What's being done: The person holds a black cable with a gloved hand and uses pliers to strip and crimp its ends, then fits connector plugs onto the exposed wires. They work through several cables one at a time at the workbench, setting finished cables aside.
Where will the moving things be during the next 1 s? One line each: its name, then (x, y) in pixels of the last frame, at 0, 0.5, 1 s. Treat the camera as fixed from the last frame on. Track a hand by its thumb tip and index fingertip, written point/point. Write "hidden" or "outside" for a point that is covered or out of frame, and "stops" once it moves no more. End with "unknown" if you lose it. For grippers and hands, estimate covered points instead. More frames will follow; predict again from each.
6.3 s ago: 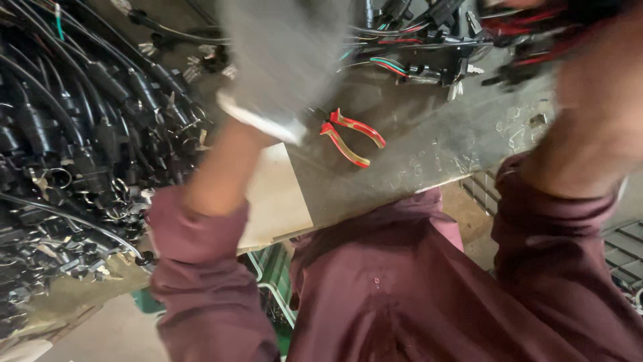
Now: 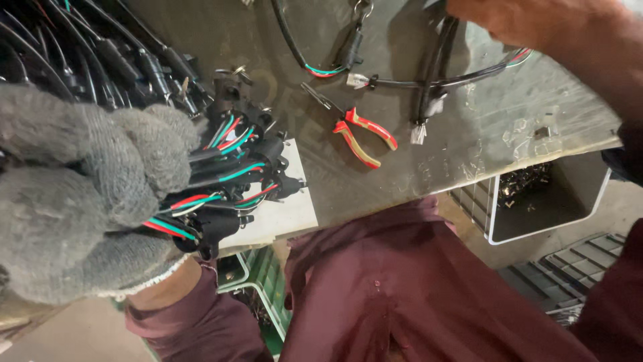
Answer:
black cable with key switch and ring: (320, 66) (320, 66) (285, 26)
left hand: (1, 216)/(44, 179) (22, 251)/(63, 199) (33, 239)/(77, 178)

